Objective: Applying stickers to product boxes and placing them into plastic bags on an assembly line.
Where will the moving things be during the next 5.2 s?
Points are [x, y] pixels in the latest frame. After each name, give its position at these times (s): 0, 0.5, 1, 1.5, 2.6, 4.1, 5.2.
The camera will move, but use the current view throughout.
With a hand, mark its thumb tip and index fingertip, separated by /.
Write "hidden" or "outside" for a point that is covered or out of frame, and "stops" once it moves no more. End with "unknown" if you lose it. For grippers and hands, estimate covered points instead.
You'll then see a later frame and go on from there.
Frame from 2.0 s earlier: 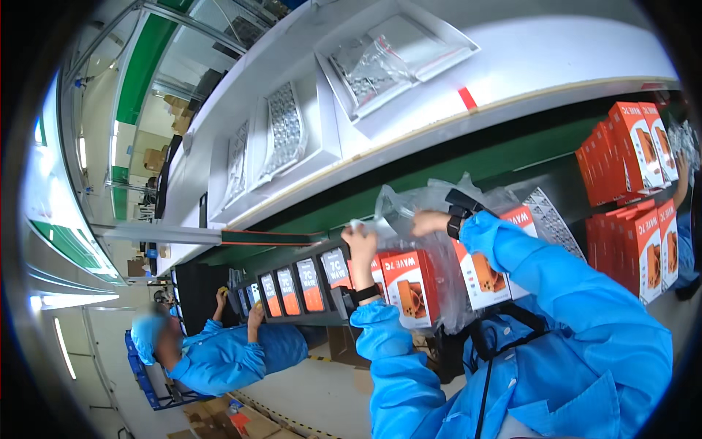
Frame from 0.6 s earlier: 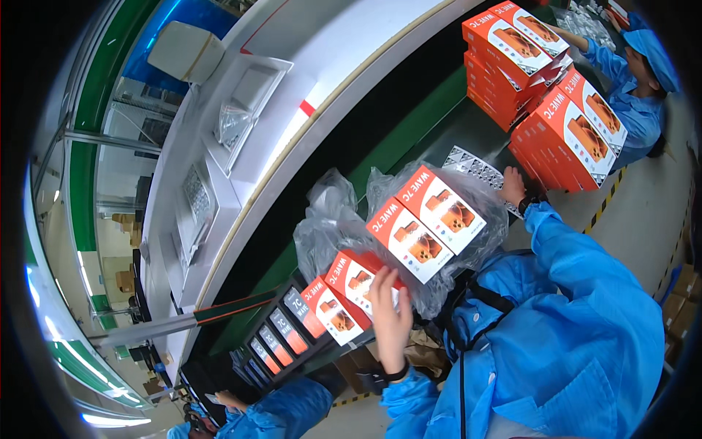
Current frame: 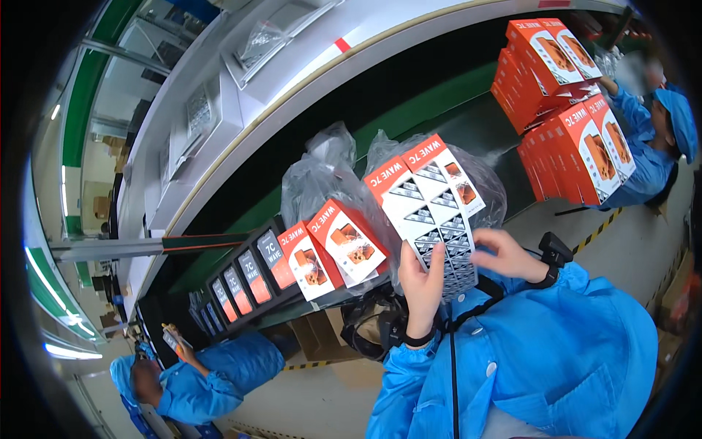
sheet of triangular stickers: [437, 230] [428, 233] [439, 243] [397, 247] [434, 244] [368, 275] [371, 297]
left hand: [441, 245]/[429, 234] [446, 246]/[432, 241] [442, 249]/[434, 246] [413, 262]/[406, 263] [444, 266]/[435, 263] [384, 291]/[379, 292] [376, 300]/[369, 299]
right hand: [470, 258]/[462, 248] [463, 240]/[459, 228] [457, 241]/[456, 233] [456, 218]/[458, 214] [449, 234]/[453, 220] [419, 239]/[422, 237] [389, 295]/[389, 286]

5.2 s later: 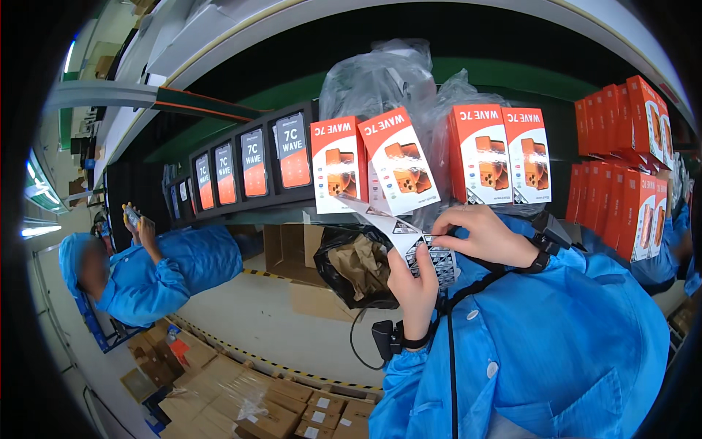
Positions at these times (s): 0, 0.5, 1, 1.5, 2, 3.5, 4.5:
sheet of triangular stickers: [406, 238] [343, 241] [345, 240] [364, 245] [352, 228] [291, 247] [384, 203]
pair of orange phone boxes: [371, 162] [371, 162] [371, 162] [371, 162] [371, 162] [371, 162] [464, 157]
left hand: [422, 246]/[410, 241] [360, 256]/[350, 254] [364, 254]/[356, 253] [368, 259]/[359, 256] [364, 266]/[360, 255] [308, 259]/[301, 255] [385, 206]/[407, 182]
right hand: [438, 246]/[442, 235] [409, 206]/[410, 203] [408, 207]/[411, 203] [392, 232]/[391, 232] [373, 249]/[370, 235] [335, 204]/[342, 198] [512, 203]/[527, 165]

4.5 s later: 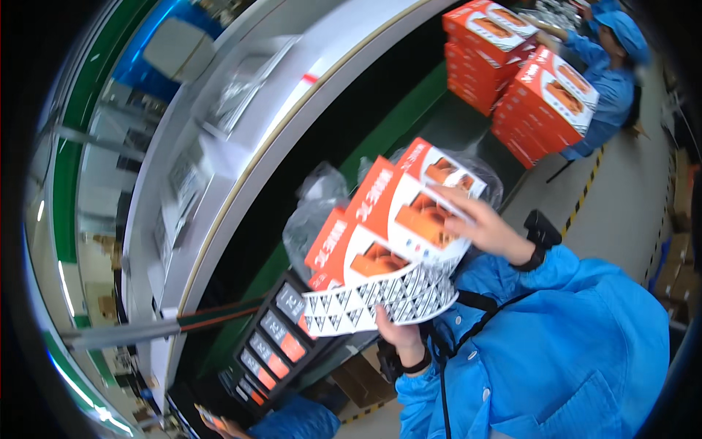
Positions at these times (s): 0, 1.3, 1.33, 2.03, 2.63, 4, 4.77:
sheet of triangular stickers: [378, 302] [438, 108] stops
pair of orange phone boxes: [389, 233] [424, 193] stops
tall stack of orange phone boxes: [545, 108] [529, 142] [532, 140] [534, 139] [545, 128] [466, 94] [453, 78]
left hand: [375, 305]/[379, 277] [461, 93]/[468, 95] [463, 92]/[470, 94] [463, 87]/[470, 89] [483, 131]/[474, 125] [477, 136]/[469, 135] [455, 133]/[451, 131]
right hand: [446, 227]/[432, 191] [567, 144]/[550, 149] [566, 142]/[548, 146] [564, 128]/[552, 132] [541, 106]/[533, 112] [500, 109]/[491, 111] [496, 125]/[492, 127]

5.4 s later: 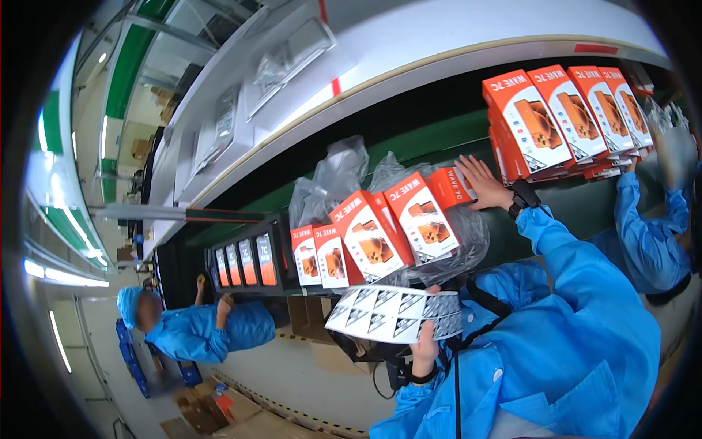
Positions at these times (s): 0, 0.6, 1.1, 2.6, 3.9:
sheet of triangular stickers: [393, 313] [357, 322] [350, 244] [514, 196] [394, 283]
pair of orange phone boxes: [395, 227] [395, 227] [394, 220] [557, 220] [549, 217]
single orange phone box: [452, 187] [435, 207] hidden hidden hidden
left hand: [431, 320]/[426, 291] [360, 322]/[357, 300] [374, 252]/[372, 237] [538, 238]/[530, 221] [411, 296]/[402, 290]
right hand: [475, 206]/[461, 163] [473, 199]/[483, 154] [421, 209]/[433, 179] [579, 225]/[574, 209] [424, 291]/[425, 285]

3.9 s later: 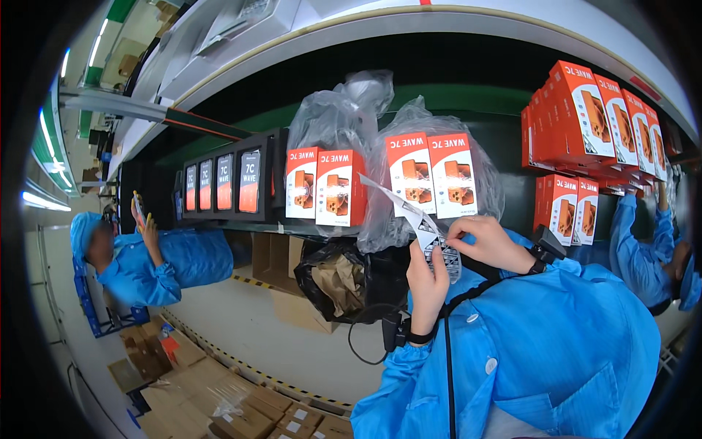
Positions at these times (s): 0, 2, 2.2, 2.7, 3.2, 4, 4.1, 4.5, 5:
sheet of triangular stickers: [422, 228] [379, 251] [367, 242] [350, 253] [353, 246] [335, 246] [325, 247] [315, 246] [299, 252]
left hand: [437, 248]/[426, 239] [412, 255]/[411, 249] [413, 257]/[402, 248] [372, 259]/[365, 259] [375, 255]/[365, 253] [359, 261]/[347, 254] [352, 264]/[341, 256] [330, 260]/[326, 257] [302, 259]/[302, 258]
right hand: [452, 244]/[453, 238] [422, 253]/[419, 244] [412, 252]/[412, 245] [411, 207]/[414, 208] [412, 209]/[415, 209] [370, 259]/[367, 248] [362, 263]/[359, 252] [342, 259]/[344, 254] [333, 219]/[339, 218]

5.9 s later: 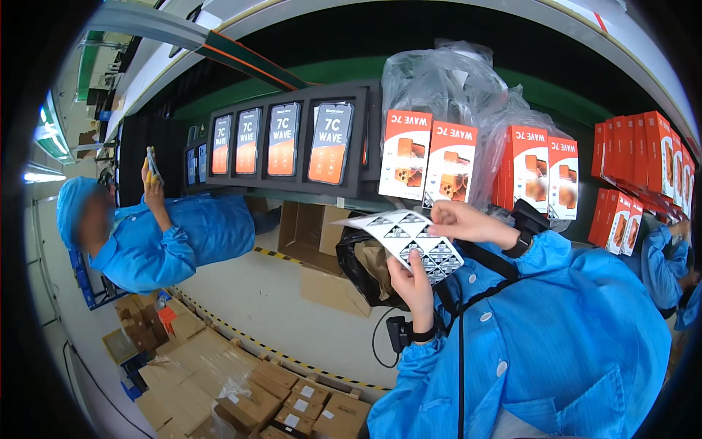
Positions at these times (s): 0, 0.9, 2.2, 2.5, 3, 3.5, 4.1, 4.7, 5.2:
sheet of triangular stickers: [410, 241] [373, 238] [345, 250] [348, 250] [376, 220] [444, 217] [503, 217] [607, 225] [608, 254]
pair of orange phone boxes: [428, 159] [428, 159] [428, 159] [428, 159] [438, 166] [505, 175] [555, 204] [632, 229] [643, 234]
left hand: [413, 253]/[410, 251] [417, 261]/[416, 257] [363, 252]/[354, 249] [360, 249]/[354, 242] [391, 211]/[397, 204] [464, 217]/[469, 209] [516, 227]/[518, 216] [612, 243]/[609, 242] [608, 266]/[607, 253]
right hand: [431, 230]/[438, 226] [427, 263]/[425, 254] [397, 190]/[401, 191] [405, 189]/[413, 178] [471, 195]/[479, 176] [546, 215]/[553, 188] [585, 234]/[582, 205] [641, 247]/[635, 235] [623, 270]/[621, 267]

